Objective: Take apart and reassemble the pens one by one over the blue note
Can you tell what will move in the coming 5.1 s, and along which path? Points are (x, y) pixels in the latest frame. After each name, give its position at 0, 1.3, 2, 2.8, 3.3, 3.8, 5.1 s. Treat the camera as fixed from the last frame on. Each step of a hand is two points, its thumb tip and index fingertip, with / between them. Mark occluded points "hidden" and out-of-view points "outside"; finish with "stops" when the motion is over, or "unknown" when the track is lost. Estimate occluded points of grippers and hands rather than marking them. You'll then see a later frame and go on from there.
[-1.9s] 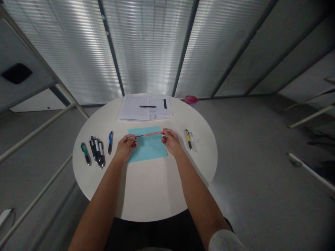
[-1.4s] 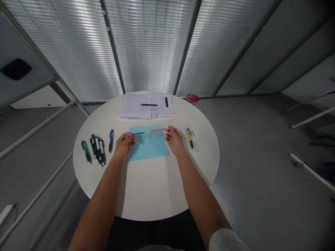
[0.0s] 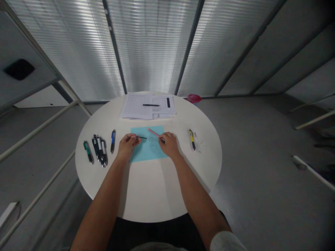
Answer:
pink pen barrel: (156, 135) (151, 138) (151, 138) (152, 138) (151, 138) (151, 138) (152, 142)
left hand: (137, 137)/(134, 136) (145, 143)/(145, 141) (138, 141)/(137, 138) (135, 143)/(135, 143) (128, 142)/(130, 139) stops
right hand: (161, 140)/(159, 139) (155, 143)/(155, 142) (156, 143)/(155, 140) (158, 141)/(157, 139) (161, 138)/(158, 136) (158, 139)/(157, 138) (155, 143)/(157, 142)

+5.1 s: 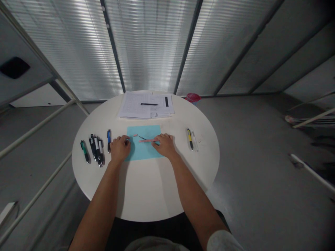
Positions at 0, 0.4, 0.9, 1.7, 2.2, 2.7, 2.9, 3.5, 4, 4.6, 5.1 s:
pink pen barrel: (150, 141) (151, 137) (146, 142) (149, 138) (150, 137) (155, 132) (152, 133) (152, 135) stops
thin black ink refill: (143, 138) (145, 134) (137, 138) (126, 134) (136, 131) hidden hidden hidden hidden hidden hidden
left hand: (128, 142)/(129, 139) (129, 141)/(131, 139) (143, 141)/(143, 143) (133, 135)/(133, 136) (140, 140)/(140, 134) (127, 140)/(128, 137) (131, 141)/(132, 137) (133, 142)/(134, 136) (135, 141)/(135, 139) (137, 140)/(137, 140) (135, 138)/(135, 138)
right hand: (152, 143)/(155, 141) (155, 138)/(155, 138) (148, 143)/(150, 142) (152, 137)/(152, 139) (151, 139)/(150, 138) (156, 136)/(156, 135) (154, 137)/(156, 136) (154, 138)/(155, 137) stops

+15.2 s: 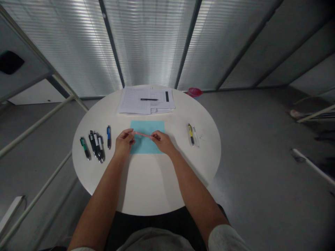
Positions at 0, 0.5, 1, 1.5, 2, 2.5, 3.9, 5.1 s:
pink pen barrel: (145, 135) (144, 135) (145, 135) (146, 135) (145, 134) (152, 131) (164, 132) (166, 133)
small pink pen tip: (133, 132) (132, 131) (133, 131) (134, 131) (134, 131) (141, 136) (155, 136) (155, 143)
left hand: (136, 133)/(133, 130) (135, 133)/(131, 129) (135, 133)/(132, 129) (136, 132)/(135, 133) (135, 132)/(135, 132) (142, 137)/(141, 137) (137, 135)/(137, 133) (138, 136)/(138, 134)
right hand: (150, 137)/(151, 138) (150, 138)/(151, 138) (149, 138)/(151, 138) (149, 138)/(150, 137) (150, 137)/(150, 135) (168, 123)/(160, 126) (157, 132)/(158, 131) (159, 134)/(156, 140)

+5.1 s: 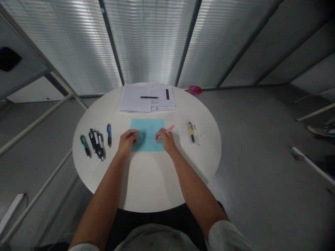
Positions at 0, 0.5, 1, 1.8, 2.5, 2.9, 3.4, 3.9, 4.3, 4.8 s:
pink pen barrel: (167, 131) (164, 127) (165, 126) (185, 126) (184, 132) stops
blue pen with black grip: (109, 135) (109, 135) (109, 135) (109, 135) (109, 135) (109, 131) (115, 131) (146, 133) (148, 137) (150, 131)
left hand: (139, 134)/(139, 132) (139, 134)/(139, 133) (139, 135)/(139, 132) (139, 135)/(140, 133) (137, 135)/(138, 133) (126, 135)/(126, 132) (121, 137)/(118, 131) (140, 137)/(143, 135) (144, 139)/(145, 135) (140, 134)/(139, 133)
right hand: (160, 132)/(157, 138) (162, 124)/(160, 122) (161, 131)/(161, 124) (186, 129)/(182, 126) (160, 135)/(155, 135) (159, 135)/(155, 135) (159, 135)/(155, 135) (157, 130)/(156, 127) (156, 131)/(157, 135) (162, 126)/(160, 131)

